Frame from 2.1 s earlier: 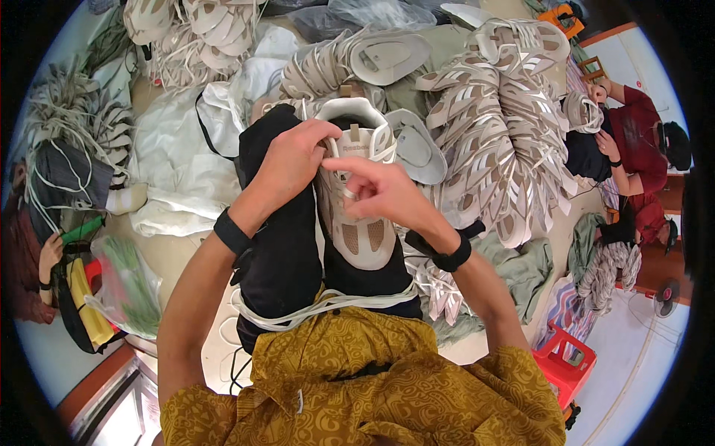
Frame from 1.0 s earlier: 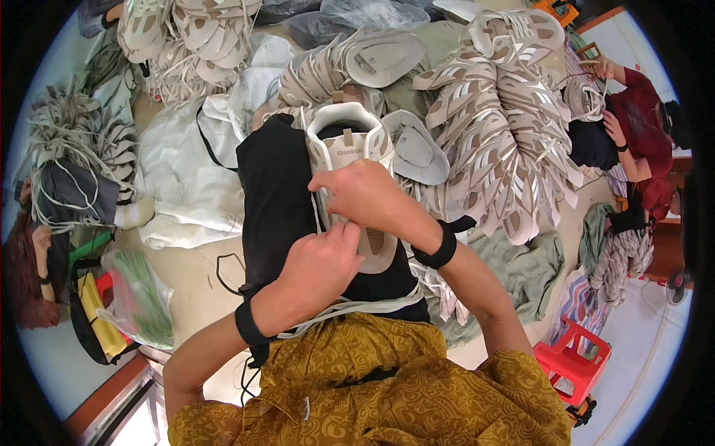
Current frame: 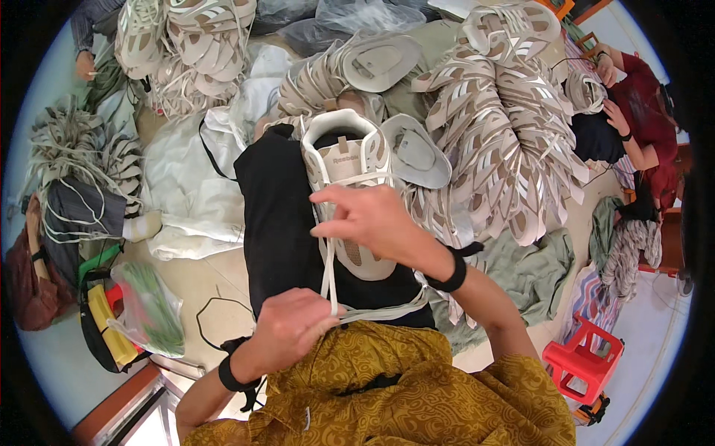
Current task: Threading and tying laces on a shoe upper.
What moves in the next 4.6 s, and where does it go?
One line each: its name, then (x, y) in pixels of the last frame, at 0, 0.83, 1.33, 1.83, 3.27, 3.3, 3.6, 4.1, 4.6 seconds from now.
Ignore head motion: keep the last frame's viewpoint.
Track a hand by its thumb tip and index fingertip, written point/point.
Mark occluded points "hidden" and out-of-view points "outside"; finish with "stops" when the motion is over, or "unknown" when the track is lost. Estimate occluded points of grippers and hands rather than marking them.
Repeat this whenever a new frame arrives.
flat white shoelace: (332, 240) (323, 221) (341, 215) (358, 202) (363, 192) (363, 191) (365, 206) (359, 193) (346, 194)
left hand: (338, 321)/(339, 311) (300, 238)/(311, 242) (128, 168)/(134, 158) (332, 197)/(338, 171) (347, 205)/(349, 181) (347, 202)/(350, 179) (367, 177)/(356, 169) (345, 171)/(346, 173) (258, 90)/(267, 79)
right hand: (327, 229)/(323, 206) (326, 358)/(310, 356) (407, 200)/(405, 160) (412, 202)/(410, 156) (388, 165)/(381, 133) (386, 167)/(379, 135) (371, 154)/(364, 120) (384, 156)/(372, 124) (358, 149)/(343, 137)

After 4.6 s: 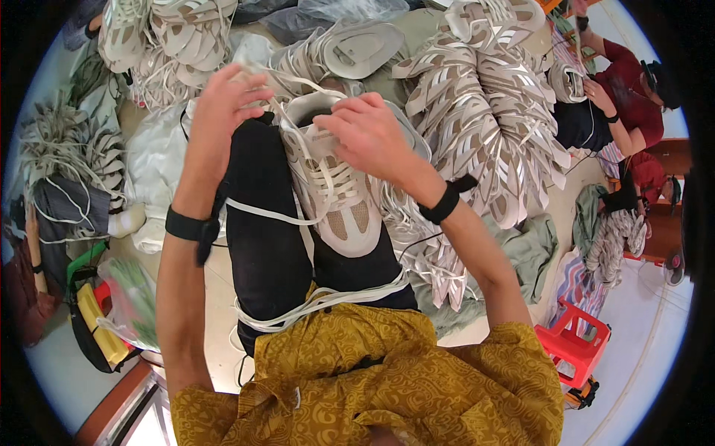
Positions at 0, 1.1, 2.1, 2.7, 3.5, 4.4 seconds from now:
flat white shoelace: (325, 176) (329, 193) (360, 177) (355, 188) (349, 175) (337, 183)
left hand: (240, 76)/(248, 66) (299, 165)/(311, 137) (308, 165)/(315, 159) (315, 168)/(317, 165) (207, 69)/(224, 56) (313, 173)/(309, 171)
right hand: (337, 132)/(322, 121) (346, 181)/(315, 159) (608, 234)/(612, 201) (522, 181)/(522, 156) (468, 96)/(459, 70) (337, 139)/(327, 120)

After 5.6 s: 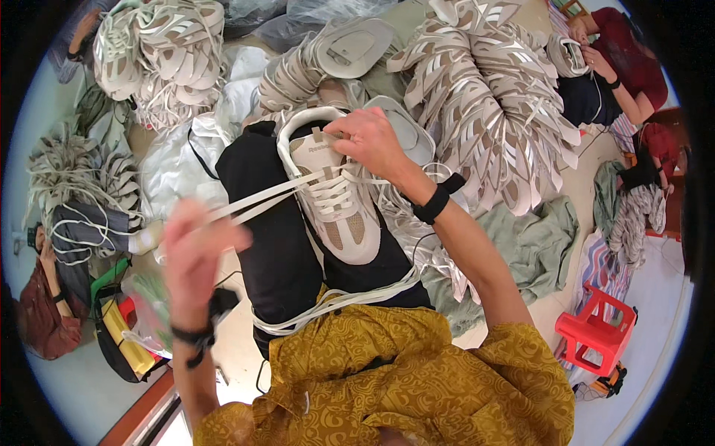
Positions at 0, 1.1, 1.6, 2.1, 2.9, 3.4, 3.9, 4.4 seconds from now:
flat white shoelace: (313, 185) (336, 190) (328, 187) (333, 183) (331, 190) (357, 195) (372, 201) (333, 191)
left hand: (197, 226)/(208, 218) (298, 185)/(307, 162) (272, 182)/(282, 173) (125, 101)/(123, 106) (305, 182)/(310, 172) (326, 186)/(319, 180) (323, 182)/(318, 179) (283, 163)/(287, 155)
right hand: (339, 144)/(330, 132) (376, 190)/(371, 154) (414, 135)/(378, 103) (388, 110)/(367, 79) (351, 203)/(329, 189) (449, 264)/(439, 244) (539, 282)/(540, 278) (416, 216)/(405, 184)

